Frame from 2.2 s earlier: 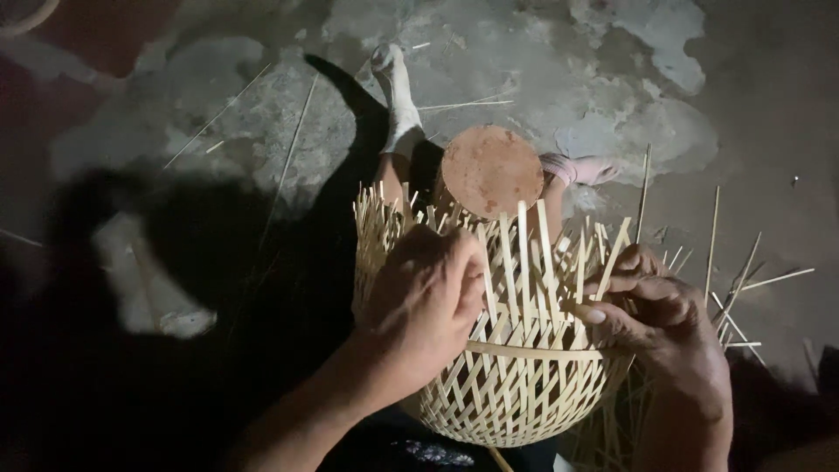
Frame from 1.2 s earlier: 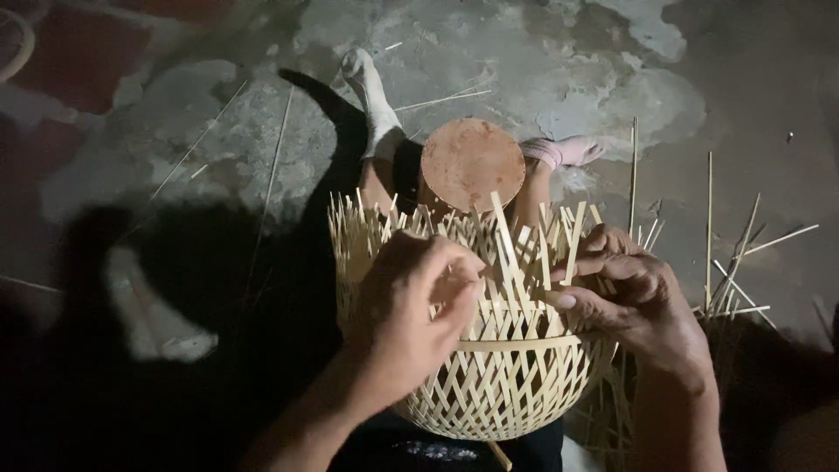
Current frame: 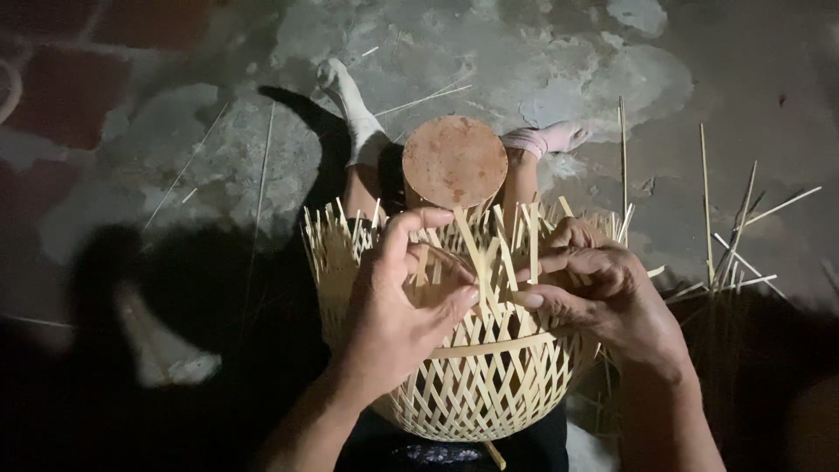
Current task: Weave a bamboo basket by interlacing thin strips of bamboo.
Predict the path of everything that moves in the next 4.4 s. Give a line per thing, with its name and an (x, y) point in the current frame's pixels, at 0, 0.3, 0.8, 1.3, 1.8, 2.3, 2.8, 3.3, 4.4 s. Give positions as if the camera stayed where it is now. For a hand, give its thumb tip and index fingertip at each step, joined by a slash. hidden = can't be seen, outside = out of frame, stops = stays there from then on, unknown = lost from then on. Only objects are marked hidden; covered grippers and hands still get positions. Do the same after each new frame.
woven bamboo basket: (464, 330) (465, 329) (467, 328) (470, 326) (462, 327) (465, 326) (466, 325) (466, 322) (478, 308)
long flat bamboo weaving strip: (506, 299) (505, 297) (505, 298) (515, 288) (540, 282) (544, 286) (548, 287) (540, 291) (535, 305)
left hand: (479, 292)/(459, 223) (474, 293)/(467, 282) (473, 298)/(467, 292) (487, 283)/(472, 273) (473, 287)/(464, 280) (495, 284)/(486, 283) (499, 287)/(499, 279) (493, 295)/(477, 280) (505, 319)/(505, 274)
right hand: (532, 298)/(520, 271) (538, 290)/(522, 265) (536, 291)/(523, 271) (541, 285)/(523, 261) (510, 283)/(508, 234) (515, 283)/(507, 251) (522, 272)/(512, 248) (563, 288)/(570, 274) (553, 306)/(554, 289)

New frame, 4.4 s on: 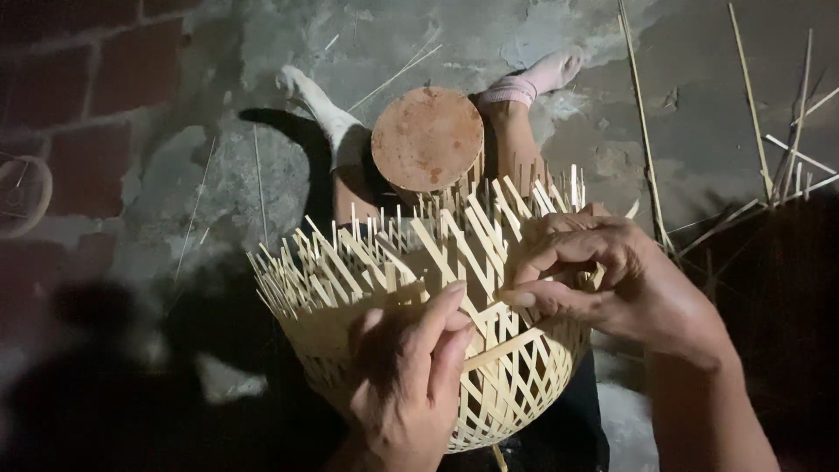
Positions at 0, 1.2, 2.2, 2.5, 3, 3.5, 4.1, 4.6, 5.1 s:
woven bamboo basket: (433, 323) (430, 316) (448, 336) (453, 338) (453, 337) (437, 321) (455, 313) (412, 340) (410, 363)
long flat bamboo weaving strip: (498, 304) (493, 313) (501, 304) (505, 306) (559, 283) (618, 266) (618, 266) (609, 253) (638, 351)
left hand: (468, 326)/(443, 286) (460, 338)/(427, 300) (459, 292)/(395, 199) (465, 289)/(427, 213) (467, 314)/(484, 284) (293, 337)/(322, 323) (286, 300)/(293, 287) (424, 323)/(403, 303) (426, 344)/(405, 341)
right hand: (524, 298)/(523, 278) (515, 304)/(513, 298) (534, 321)/(511, 290) (525, 317)/(492, 299) (534, 330)/(514, 305) (603, 243)/(583, 230) (607, 281)/(597, 224) (647, 279)/(632, 229) (472, 318)/(463, 264)

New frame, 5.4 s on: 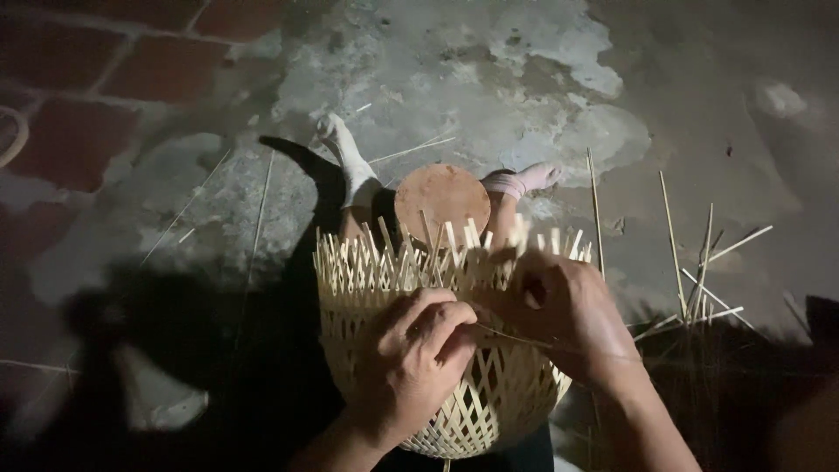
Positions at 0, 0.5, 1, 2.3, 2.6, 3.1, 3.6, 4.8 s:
woven bamboo basket: (454, 341) (450, 345) (449, 351) (455, 351) (458, 350) (472, 341) (464, 342) (464, 339)
long flat bamboo weaving strip: (590, 353) (614, 367) (565, 377) (513, 312) (509, 316) (503, 323) (506, 323) (509, 336)
left hand: (467, 330)/(465, 317) (465, 335)/(462, 322) (476, 334)/(465, 323) (489, 307)/(467, 298) (483, 306)/(458, 302) (488, 314)/(444, 274) (495, 329)/(483, 312) (491, 345)/(485, 334)
right hand: (487, 317)/(492, 264) (482, 294)/(509, 282) (530, 300)/(499, 282) (539, 308)/(531, 305) (537, 315)/(529, 311) (536, 316)/(524, 315) (529, 324)/(518, 313) (527, 338)/(527, 336)

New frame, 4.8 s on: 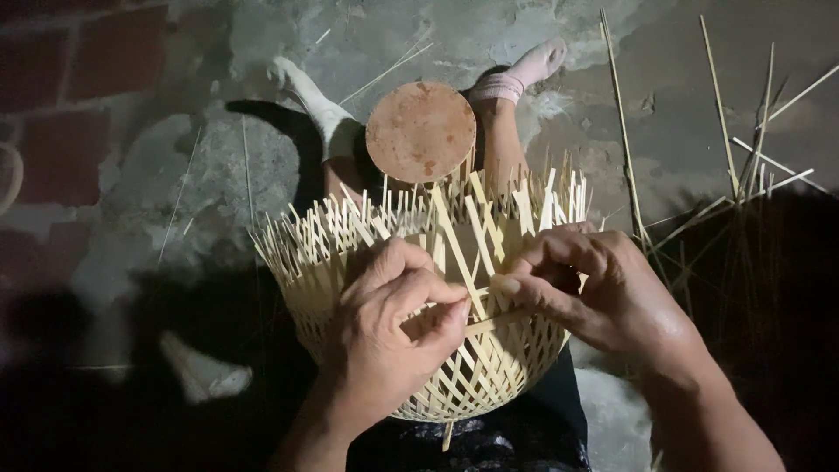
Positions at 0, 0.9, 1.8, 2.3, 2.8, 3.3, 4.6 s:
woven bamboo basket: (430, 304) (433, 303) (438, 311) (419, 322) (406, 320) (408, 310) (462, 308)
long flat bamboo weaving strip: (488, 290) (485, 285) (495, 288) (500, 294) (496, 302) (482, 290) (568, 251)
left hand: (460, 307)/(448, 298) (463, 297)/(454, 284) (430, 310)/(416, 256) (352, 328)/(318, 303) (389, 323)/(356, 288) (392, 319)/(380, 288) (495, 288)/(478, 282)
right hand: (506, 291)/(510, 286) (507, 291)/(515, 283) (514, 292)/(510, 279) (535, 292)/(538, 289) (532, 293)/(527, 289) (506, 285)/(507, 283) (541, 238)/(503, 228)

